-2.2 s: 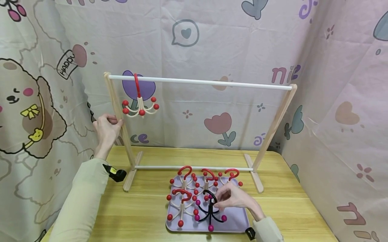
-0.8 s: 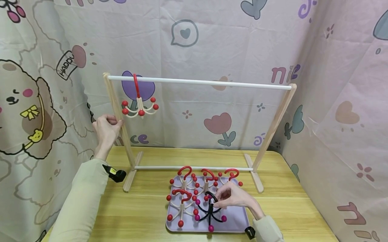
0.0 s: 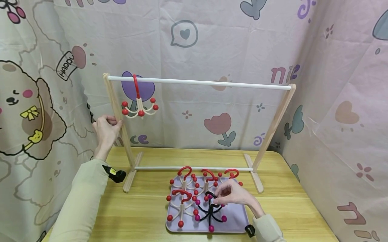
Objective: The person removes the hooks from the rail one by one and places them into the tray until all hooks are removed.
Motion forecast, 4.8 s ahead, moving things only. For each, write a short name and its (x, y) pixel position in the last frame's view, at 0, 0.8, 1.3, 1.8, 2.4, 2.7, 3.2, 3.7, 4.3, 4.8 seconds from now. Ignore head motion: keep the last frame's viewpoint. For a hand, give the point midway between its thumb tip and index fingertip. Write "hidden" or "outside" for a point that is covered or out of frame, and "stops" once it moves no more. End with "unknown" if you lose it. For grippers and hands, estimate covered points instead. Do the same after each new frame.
right hand: (212, 204) (209, 192) (206, 186) (205, 177) (200, 166) (196, 159) (185, 145) (172, 129) (158, 113) (145, 100)

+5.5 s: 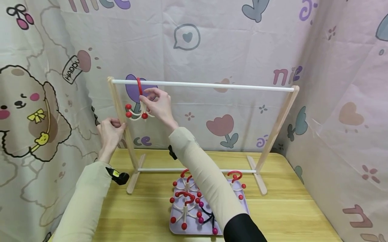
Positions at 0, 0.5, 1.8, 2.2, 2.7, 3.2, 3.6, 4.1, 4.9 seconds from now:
cream multi-prong hanger with red hook: (143, 106) (143, 106) (151, 107) (166, 122) (194, 141) (211, 157) (230, 174) (241, 192) (242, 201)
right hand: (135, 95) (133, 93) (152, 101) (169, 116) (199, 136) (218, 153) (239, 170) (249, 188) (249, 198)

